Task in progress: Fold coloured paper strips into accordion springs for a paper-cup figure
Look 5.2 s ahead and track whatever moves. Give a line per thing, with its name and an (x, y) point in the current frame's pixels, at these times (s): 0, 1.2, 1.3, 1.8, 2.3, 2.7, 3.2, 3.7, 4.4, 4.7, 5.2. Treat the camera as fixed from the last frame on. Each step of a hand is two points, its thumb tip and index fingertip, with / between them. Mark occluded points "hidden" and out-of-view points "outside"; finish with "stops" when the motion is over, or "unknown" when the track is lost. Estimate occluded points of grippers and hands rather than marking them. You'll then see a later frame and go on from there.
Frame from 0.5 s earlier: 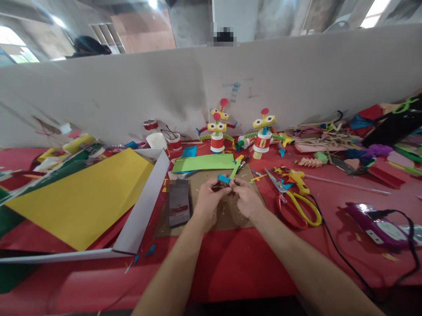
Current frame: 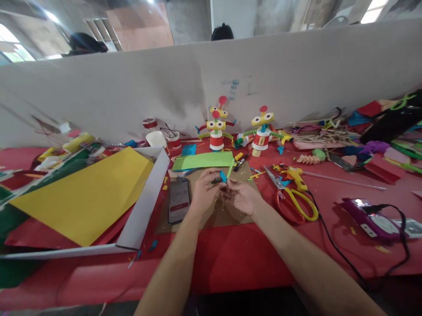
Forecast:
blue and green paper strip spring: (226, 180) (226, 179) (227, 178) (233, 174) (236, 171) (235, 171) (235, 171) (226, 176) (224, 174) (221, 175) (227, 174)
left hand: (223, 183)/(226, 180) (225, 183)/(227, 181) (226, 183)/(227, 179) (226, 183)/(223, 167) (210, 180)/(197, 168) (212, 183)/(199, 170) (227, 185)/(227, 175) (228, 181)/(228, 176) (225, 174)/(223, 175) (222, 176)/(222, 177) (227, 178)/(229, 175)
right hand: (225, 182)/(228, 181) (225, 181)/(228, 181) (225, 181)/(228, 180) (231, 176)/(235, 177) (233, 174)/(238, 174) (233, 174)/(238, 174) (233, 174)/(238, 175) (225, 181)/(229, 178) (225, 175)/(228, 179) (223, 176)/(225, 178) (228, 176)/(230, 176)

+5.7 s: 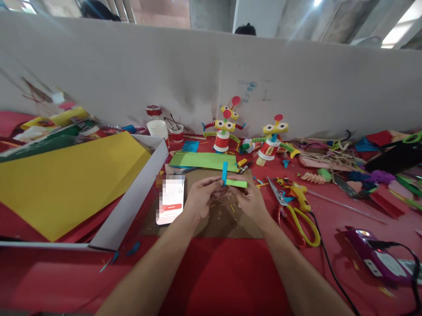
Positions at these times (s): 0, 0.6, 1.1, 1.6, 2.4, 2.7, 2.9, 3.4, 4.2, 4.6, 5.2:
left hand: (225, 181)/(225, 178) (223, 180)/(222, 177) (228, 183)/(230, 178) (230, 189)/(233, 179) (229, 192)/(234, 195) (230, 185)/(232, 190) (226, 179)/(229, 182) (229, 183)/(228, 184) (228, 180)/(225, 179) (227, 182)/(226, 180) (232, 185)/(230, 181)
right hand: (230, 187)/(228, 179) (232, 191)/(226, 185) (235, 194)/(229, 186) (238, 186)/(232, 187) (232, 189)/(233, 190) (232, 188)/(235, 189) (231, 184)/(233, 183) (231, 183)/(229, 182) (229, 185)/(227, 177) (230, 184)/(227, 180) (232, 185)/(231, 185)

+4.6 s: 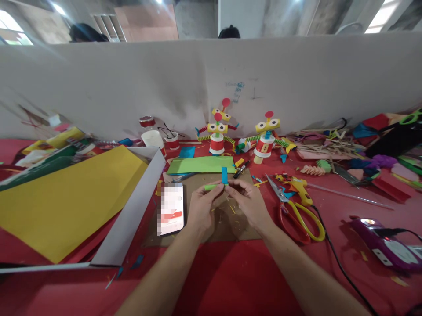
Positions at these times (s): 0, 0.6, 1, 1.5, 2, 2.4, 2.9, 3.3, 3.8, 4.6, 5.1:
left hand: (224, 186)/(223, 184) (229, 189)/(227, 184) (219, 184)/(220, 183) (227, 188)/(228, 186) (229, 189)/(225, 186) (228, 188)/(226, 187) (229, 191)/(228, 188) (231, 195)/(231, 187) (227, 189)/(224, 182) stops
right hand: (226, 187)/(224, 183) (228, 188)/(229, 188) (235, 181)/(229, 182) (228, 188)/(227, 187) (230, 185)/(231, 185) (229, 188)/(230, 188) (231, 191)/(232, 190) (230, 188)/(231, 190) (230, 186)/(232, 189) (235, 188)/(226, 187) (230, 188)/(228, 186)

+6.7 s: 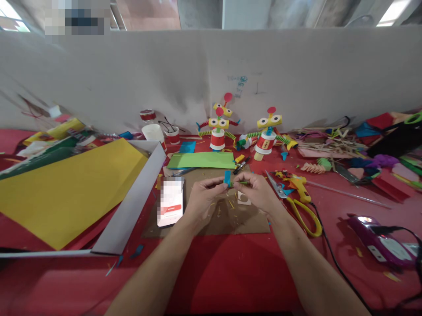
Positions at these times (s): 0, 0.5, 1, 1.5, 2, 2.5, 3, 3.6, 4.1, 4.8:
left hand: (228, 185)/(229, 179) (229, 188)/(229, 177) (231, 189)/(230, 176) (228, 184)/(226, 176) (219, 183)/(221, 177) (226, 186)/(228, 182) (229, 185)/(229, 178) (221, 179)/(222, 183) (225, 182)/(224, 182) (225, 184)/(226, 179)
right hand: (232, 183)/(234, 186) (230, 187)/(226, 183) (231, 181)/(227, 179) (227, 182)/(225, 179) (228, 184)/(227, 179) (231, 184)/(224, 180) (230, 182)/(227, 178) (230, 186)/(221, 185) (231, 186)/(223, 186) (228, 184)/(231, 183)

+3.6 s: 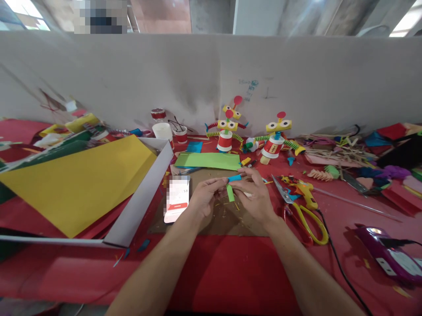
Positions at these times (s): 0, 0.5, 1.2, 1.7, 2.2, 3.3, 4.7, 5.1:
left hand: (229, 180)/(230, 183) (233, 182)/(232, 183) (234, 184)/(234, 180) (237, 190)/(236, 182) (236, 185)/(236, 180) (232, 182)/(230, 179) (234, 184)/(232, 183) (234, 185)/(232, 181)
right hand: (237, 187)/(229, 186) (239, 187)/(231, 186) (236, 185)/(238, 184) (235, 186)/(241, 184) (233, 187)/(233, 182) (234, 187)/(237, 182) (236, 183)/(234, 180) (234, 186)/(236, 176)

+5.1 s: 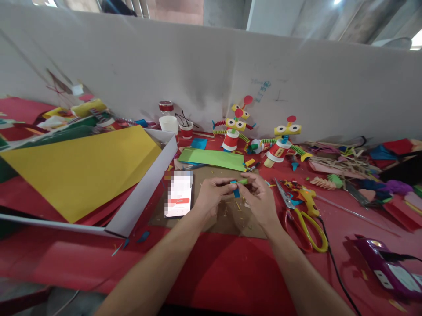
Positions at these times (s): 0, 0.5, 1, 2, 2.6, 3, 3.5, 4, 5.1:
right hand: (240, 186)/(241, 176) (243, 184)/(244, 178) (245, 183)/(243, 176) (247, 187)/(239, 186) (245, 187)/(238, 187) (245, 186)/(239, 186) (241, 185)/(242, 186) (239, 188)/(244, 189) (238, 186)/(235, 182)

